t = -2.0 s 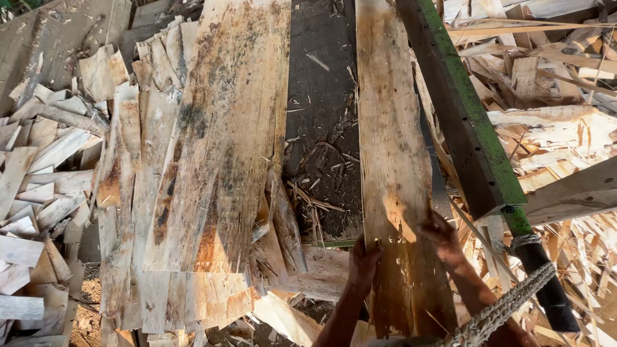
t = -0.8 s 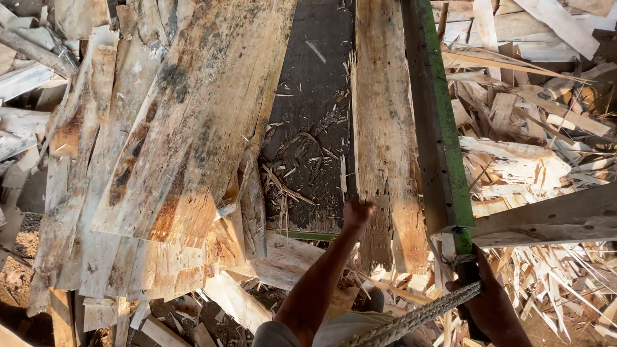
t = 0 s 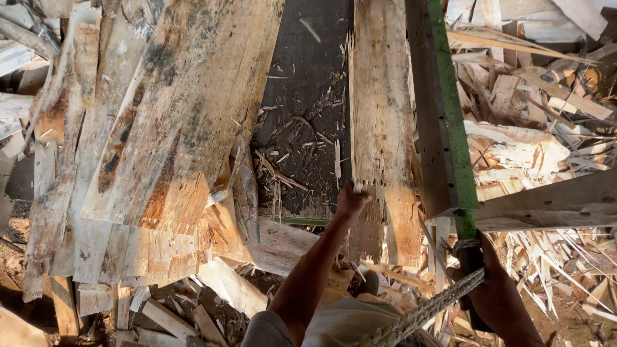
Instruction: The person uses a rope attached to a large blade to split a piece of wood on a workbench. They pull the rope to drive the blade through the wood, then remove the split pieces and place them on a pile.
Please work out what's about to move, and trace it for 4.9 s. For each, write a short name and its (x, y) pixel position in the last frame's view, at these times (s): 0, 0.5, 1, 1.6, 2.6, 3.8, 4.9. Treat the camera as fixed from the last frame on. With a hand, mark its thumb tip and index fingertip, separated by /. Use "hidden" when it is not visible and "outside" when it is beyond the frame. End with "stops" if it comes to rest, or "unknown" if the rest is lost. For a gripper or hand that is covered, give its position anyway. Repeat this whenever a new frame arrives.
long green cutting blade with black handle: (443, 125) (428, 122) (441, 129) (455, 158) (455, 158) (431, 101) (441, 103)
narrow pale wood veneer strip: (384, 120) (380, 119) (365, 130) (366, 144) (338, 110) (367, 129) (370, 132)
left hand: (370, 195)/(350, 180) (371, 196)/(361, 186) (341, 196)/(340, 192) (388, 209)/(372, 182) (361, 190)/(353, 175) (354, 190)/(353, 176) (349, 202)/(343, 179)
right hand: (447, 267)/(467, 237) (433, 272)/(439, 251) (448, 280)/(464, 247) (402, 288)/(403, 269) (394, 293)/(400, 284) (479, 267)/(459, 249) (459, 284)/(460, 260)

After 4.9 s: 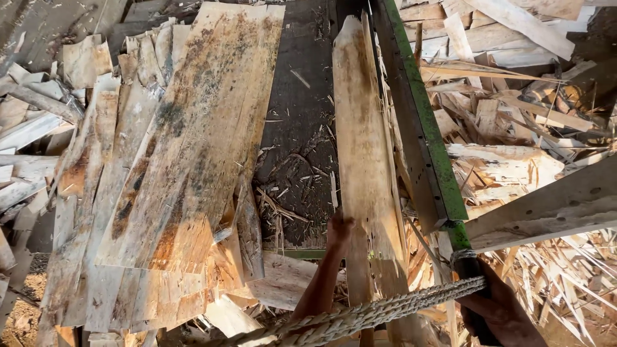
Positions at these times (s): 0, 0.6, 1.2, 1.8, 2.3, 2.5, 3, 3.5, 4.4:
long green cutting blade with black handle: (424, 130) (424, 138) (415, 153) (431, 139) (416, 136) (418, 146) (426, 148) (424, 150) (425, 161)
narrow pale wood veneer strip: (366, 159) (377, 162) (376, 167) (372, 159) (367, 157) (350, 162) (334, 160) (314, 132) (251, 231)
left hand: (352, 224)/(345, 204) (366, 225)/(356, 209) (365, 224)/(363, 213) (357, 221)/(350, 205) (357, 236)/(346, 221) (336, 234)/(331, 216) (337, 195)/(337, 199) (331, 167)/(332, 169) (303, 220)/(305, 217)
right hand: (460, 289)/(460, 268) (450, 296)/(454, 268) (428, 300)/(438, 284) (462, 290)/(463, 275) (442, 293)/(450, 273) (443, 298)/(457, 280) (444, 291)/(455, 276) (447, 295)/(455, 277) (438, 305)/(450, 290)

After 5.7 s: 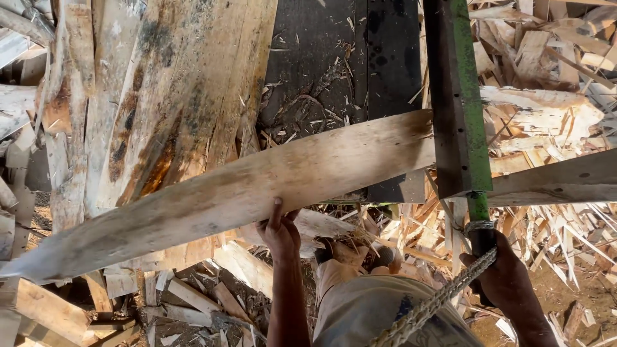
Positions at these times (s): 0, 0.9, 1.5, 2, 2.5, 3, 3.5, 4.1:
long green cutting blade with black handle: (458, 106) (460, 106) (453, 92) (469, 78) (481, 54) (454, 69) (448, 82) (444, 98)
narrow pale wood veneer strip: (246, 191) (225, 142) (276, 128) (278, 135) (282, 137) (273, 135) (269, 131) (268, 129)
left hand: (276, 200)/(262, 192) (283, 154)/(287, 158) (308, 137)/(305, 134) (303, 147)/(296, 145) (305, 148)/(299, 146) (300, 144)/(294, 141) (301, 140)/(294, 139) (308, 140)/(300, 139)
right hand: (463, 256)/(478, 237) (465, 257)/(480, 241) (470, 246)/(485, 233) (499, 255)/(528, 226) (528, 239)/(552, 198) (482, 242)/(499, 215) (467, 239)/(482, 222) (453, 240)/(461, 231)

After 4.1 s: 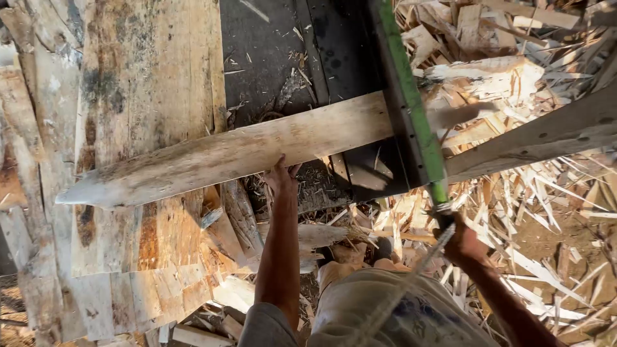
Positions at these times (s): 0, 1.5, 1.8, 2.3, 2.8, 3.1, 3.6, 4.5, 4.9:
long green cutting blade with black handle: (407, 96) (420, 87) (421, 92) (437, 91) (442, 102) (438, 96) (426, 97) (432, 90) (437, 92)
narrow pale wood veneer strip: (241, 151) (259, 171) (258, 168) (255, 180) (229, 185) (249, 166) (241, 160) (229, 158) (315, 126)
left hand: (284, 156)/(275, 156) (219, 189)/(211, 181) (274, 187)/(280, 182) (262, 178)/(248, 175) (301, 188)/(296, 186) (269, 172)/(258, 171) (261, 166)/(250, 165) (242, 164)/(239, 163) (310, 140)/(303, 136)
right hand: (438, 230)/(444, 221) (451, 239)/(461, 230) (454, 240)/(466, 229) (469, 244)/(479, 225) (466, 246)/(480, 229) (471, 245)/(486, 220) (462, 238)/(473, 221) (467, 240)/(471, 225) (470, 226)/(474, 221)

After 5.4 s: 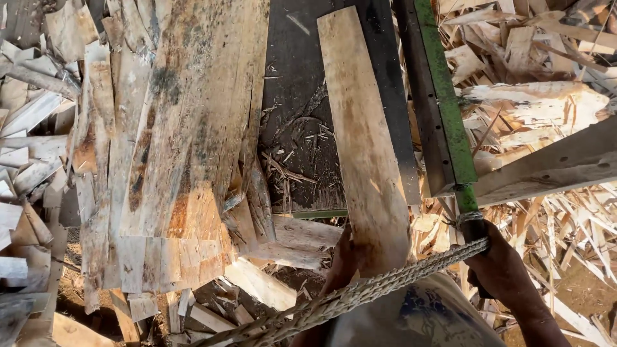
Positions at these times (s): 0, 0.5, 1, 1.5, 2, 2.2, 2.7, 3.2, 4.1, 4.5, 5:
long green cutting blade with black handle: (439, 106) (444, 102) (429, 99) (428, 109) (427, 105) (441, 97) (436, 100) (10, 80) stops
narrow pale wood veneer strip: (364, 145) (379, 101) (385, 99) (389, 114) (383, 106) (368, 100) (346, 121) (256, 130) outside stops
left hand: (366, 244)/(358, 221) (371, 188)/(355, 156) (373, 175)/(361, 144) (374, 175)/(363, 145) (373, 172)/(357, 143) (371, 178)/(356, 148) (356, 210)/(352, 199) (316, 234)/(308, 219) outside (190, 268)/(186, 259) (198, 230)/(203, 222)
right hand: (462, 246)/(469, 229) (457, 246)/(471, 227) (453, 247)/(471, 228) (460, 249)/(476, 226) (436, 244)/(449, 234) (444, 245)/(454, 233) (444, 242)/(452, 225) (407, 249)/(400, 237) (241, 245)/(238, 239) (240, 256)/(244, 245) (273, 248)/(278, 239)

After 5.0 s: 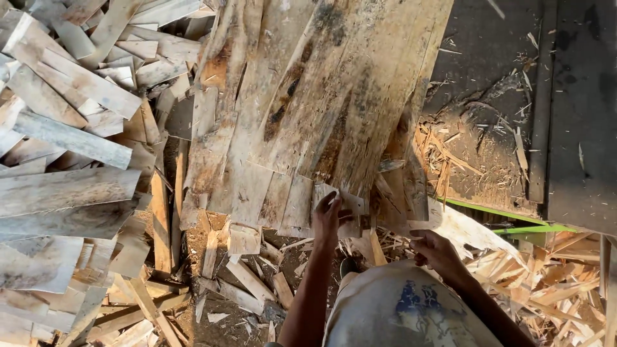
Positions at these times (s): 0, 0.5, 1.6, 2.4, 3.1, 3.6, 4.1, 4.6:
wide mold-stained wood veneer sheet: (357, 63) (379, 57) (377, 64) (367, 59) (362, 80) (410, 83) (459, 121) (459, 143)
left hand: (338, 198)/(333, 191) (353, 183)/(353, 183) (283, 176)/(280, 179) (290, 144)/(291, 144) (285, 142)/(283, 139) (345, 200)/(330, 179) (389, 277)/(384, 277) (415, 217)/(395, 214)
right hand: (414, 243)/(411, 235) (407, 209)/(402, 203) (382, 190)/(396, 183) (392, 190)/(390, 188) (376, 176)/(379, 178) (494, 144)/(492, 141) (520, 251)/(512, 245) (523, 235)/(520, 232)

